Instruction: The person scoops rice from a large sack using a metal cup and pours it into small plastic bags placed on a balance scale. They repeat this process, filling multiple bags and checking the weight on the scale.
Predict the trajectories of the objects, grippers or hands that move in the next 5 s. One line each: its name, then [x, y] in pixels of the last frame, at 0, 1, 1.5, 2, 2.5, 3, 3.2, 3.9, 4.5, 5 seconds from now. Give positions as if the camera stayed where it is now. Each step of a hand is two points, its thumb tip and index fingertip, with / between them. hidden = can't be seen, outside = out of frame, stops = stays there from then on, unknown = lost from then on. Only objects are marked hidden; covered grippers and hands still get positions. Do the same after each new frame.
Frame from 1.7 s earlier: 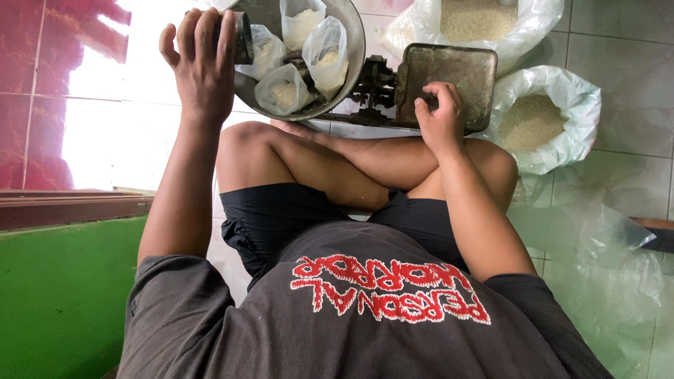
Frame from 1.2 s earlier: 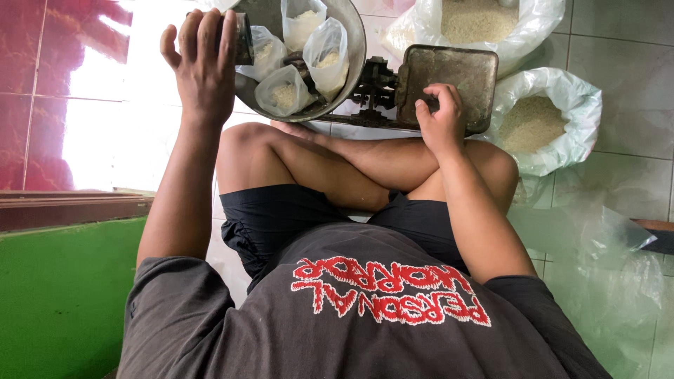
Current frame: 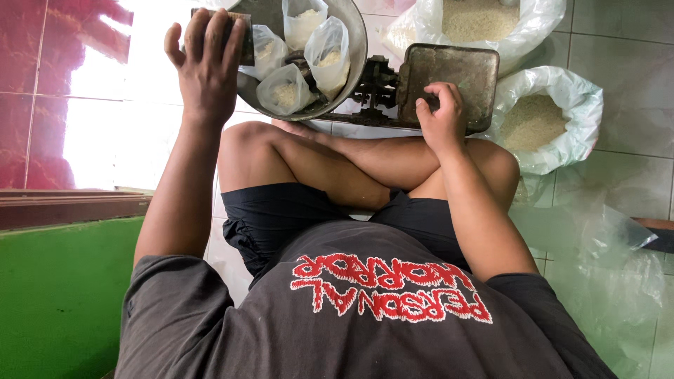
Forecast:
metal cup: [226, 38] [228, 39] [298, 137] [387, 173] [532, 130] [533, 118] [521, 126] [546, 108] [361, 167] outside
left hand: [228, 39]/[240, 24] [220, 35]/[222, 17] [317, 167]/[277, 111] [366, 205]/[358, 156] [331, 162]/[330, 130] [332, 170]/[332, 140] [333, 169]/[333, 141] [341, 167]/[337, 142] [359, 192]/[353, 137] [256, 6]/outside
right hand: [423, 101]/[426, 93] [424, 101]/[426, 93] [411, 119]/[416, 107] [409, 183]/[409, 148] [522, 134]/[552, 123] [514, 135]/[544, 116] [504, 135]/[530, 120] [568, 122]/[565, 117] [384, 157]/[369, 140] [400, 94]/[414, 83]

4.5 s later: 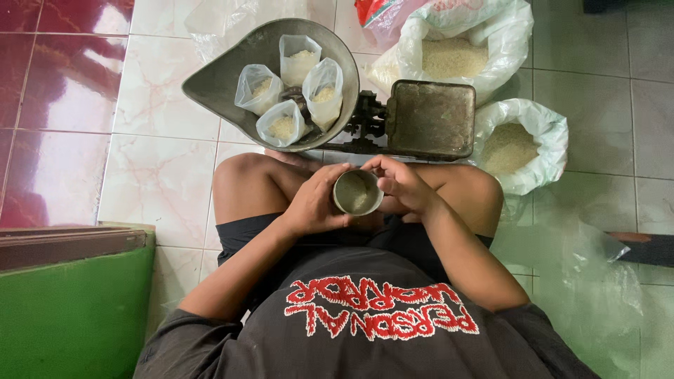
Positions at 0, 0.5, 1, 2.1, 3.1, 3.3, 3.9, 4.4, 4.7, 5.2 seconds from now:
metal cup: [357, 193] [263, 23] [271, 21] [275, 27] stops
left hand: [356, 217]/[349, 165] [256, 49]/outside [259, 33]/outside [267, 22]/[272, 2] [269, 26]/[275, 5] [269, 25]/[277, 5] [273, 30]/[279, 8] [270, 27]/[277, 6] [272, 31]/[280, 11] [267, 28]/[278, 3]
right hand: [378, 183]/[362, 166] [388, 124]/[400, 114] stops

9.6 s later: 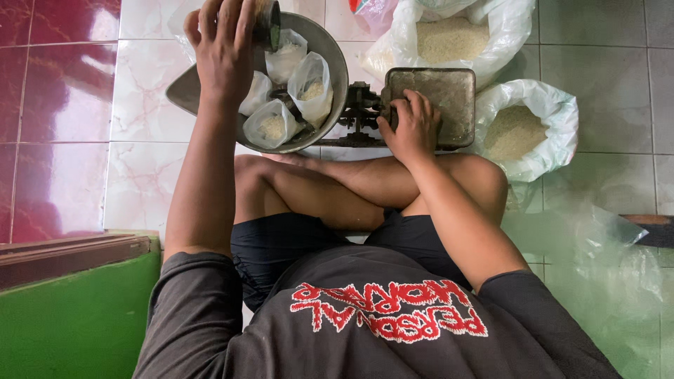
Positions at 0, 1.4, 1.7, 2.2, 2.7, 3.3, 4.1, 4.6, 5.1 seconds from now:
metal cup: [257, 23] [259, 24] [258, 22] [259, 22] [227, 12] [281, 58] [290, 65] stops
left hand: [245, 22]/outside [242, 24]/outside [238, 21]/outside [243, 21]/outside [244, 39]/outside [270, 65]/[272, 33] [283, 61]/[302, 47] stops

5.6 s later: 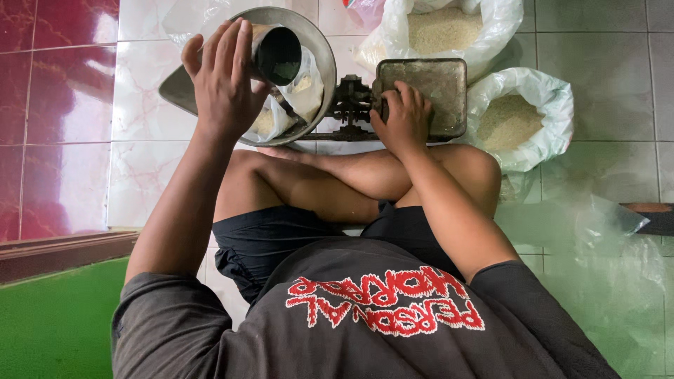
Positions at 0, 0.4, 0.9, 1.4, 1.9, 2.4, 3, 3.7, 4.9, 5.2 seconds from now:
metal cup: [272, 55] [269, 52] [280, 61] [300, 102] [390, 184] [502, 124] [510, 117] [381, 44] [363, 26] [511, 99]
left hand: [261, 69]/[246, 25] [254, 56]/[264, 27] [273, 56]/[300, 45] [308, 138]/[271, 68] [371, 214]/[374, 160] [343, 207]/[350, 176] [337, 194]/[349, 179] [343, 189]/[351, 178] stops
right hand: [374, 111]/[385, 98] [375, 111]/[384, 99] [375, 110]/[385, 99] [378, 142]/[368, 118] [413, 194]/[417, 156] [487, 131]/[513, 115] [521, 116]/[535, 114] [393, 65]/[409, 35] [363, 59]/[383, 27] [523, 108]/[545, 92]

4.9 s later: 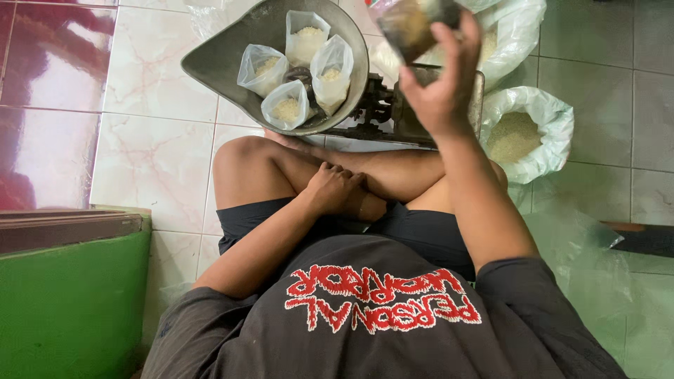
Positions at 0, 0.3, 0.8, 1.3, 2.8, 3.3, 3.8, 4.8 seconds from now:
metal cup: [415, 25] [527, 114] [509, 129] [504, 135] hidden hidden hidden [505, 134]
left hand: [352, 186]/[359, 177] [353, 185]/[359, 178] [352, 187]/[357, 178] [352, 187]/[359, 177] [356, 207]/[361, 180] stops
right hand: [406, 58]/[439, 29] [537, 124]/[558, 111] [496, 140]/[522, 125] [499, 139]/[515, 129] unknown

